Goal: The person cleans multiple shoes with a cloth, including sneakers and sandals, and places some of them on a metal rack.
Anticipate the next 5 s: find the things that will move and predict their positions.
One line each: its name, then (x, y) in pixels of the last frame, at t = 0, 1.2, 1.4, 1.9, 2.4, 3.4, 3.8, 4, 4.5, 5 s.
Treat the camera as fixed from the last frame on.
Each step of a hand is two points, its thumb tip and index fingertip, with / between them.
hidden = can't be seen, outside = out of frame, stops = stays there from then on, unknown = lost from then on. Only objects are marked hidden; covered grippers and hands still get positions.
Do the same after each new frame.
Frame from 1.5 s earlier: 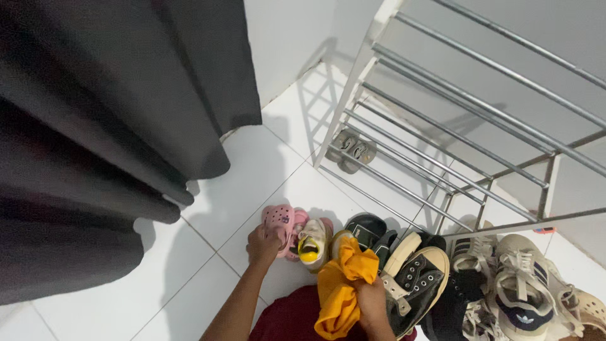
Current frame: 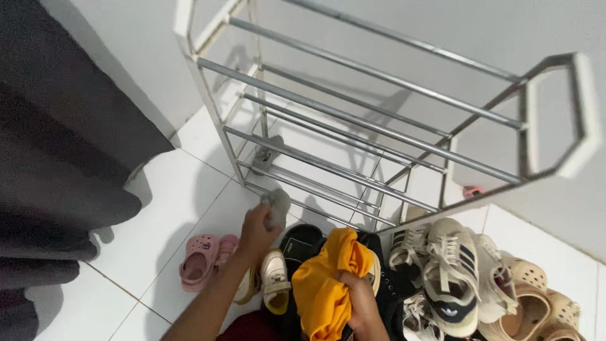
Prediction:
orange cloth: (329, 282) outside outside outside outside outside outside outside (297, 336) outside
small grey sneaker: (276, 207) outside outside outside outside outside outside outside outside (247, 319)
left hand: (279, 228)/(269, 214) outside outside outside outside outside/(290, 315) outside/(276, 334) outside/(268, 337) (223, 327)/(217, 313) (229, 327)/(242, 315)
right hand: (339, 276)/(338, 261) outside/(420, 332) outside outside outside outside outside outside outside/(308, 327) outside/(311, 334)

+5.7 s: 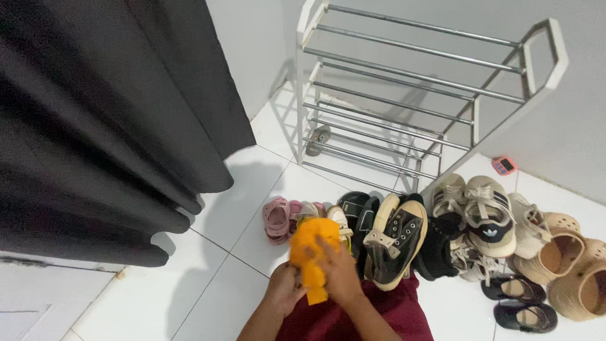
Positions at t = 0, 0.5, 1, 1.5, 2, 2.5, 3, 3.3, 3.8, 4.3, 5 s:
orange cloth: (313, 251) (397, 247) (397, 246) (367, 212) (364, 208) (370, 205) (385, 209) (415, 211) (433, 236) (441, 247) (426, 273)
small grey sneaker: (327, 235) (328, 230) (350, 229) (354, 236) (354, 236) (354, 236) (354, 236) (354, 236) (354, 236) (354, 236) hidden
small grey sneaker: (318, 140) (318, 140) (318, 140) (318, 140) (325, 140) (339, 166) (375, 221) (390, 236) (412, 264) (451, 253) (421, 219)
left hand: (297, 263)/(306, 260) (324, 253)/(310, 238) (347, 261)/(343, 244) (327, 195)/(320, 184) (318, 167)/(317, 162) (328, 185)/(327, 182) (364, 222)/(352, 215) (358, 242)/(353, 239) (370, 208)/(371, 218) (429, 231)/(423, 225) (386, 209)/(384, 204)
right hand: (324, 269)/(309, 247) (412, 240)/(409, 233) (411, 238)/(405, 227) (372, 196)/(368, 192) (367, 196)/(364, 193) (378, 196)/(374, 191) (373, 225)/(389, 195) (416, 222)/(425, 203) (436, 234)/(439, 223) (451, 234)/(455, 216) (422, 269)/(421, 242)

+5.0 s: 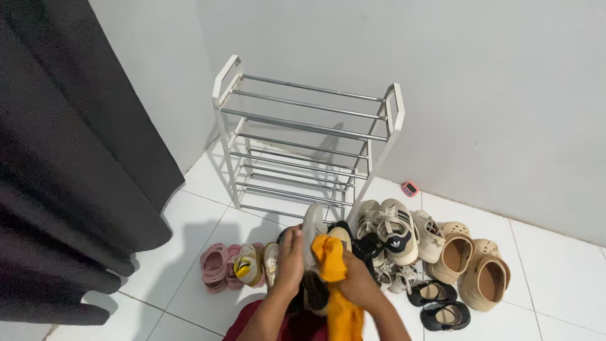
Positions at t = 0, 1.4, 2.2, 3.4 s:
orange cloth: (336, 279) (366, 204) (364, 166) (337, 100)
small grey sneaker: (313, 232) (337, 216) (334, 102) (303, 101)
left hand: (297, 229)/(301, 226) (318, 214)/(330, 214) (317, 116)/(311, 127) (286, 118)/(292, 122)
right hand: (333, 276)/(331, 253) (365, 201)/(374, 189) (367, 178)/(363, 160) (343, 95)/(353, 92)

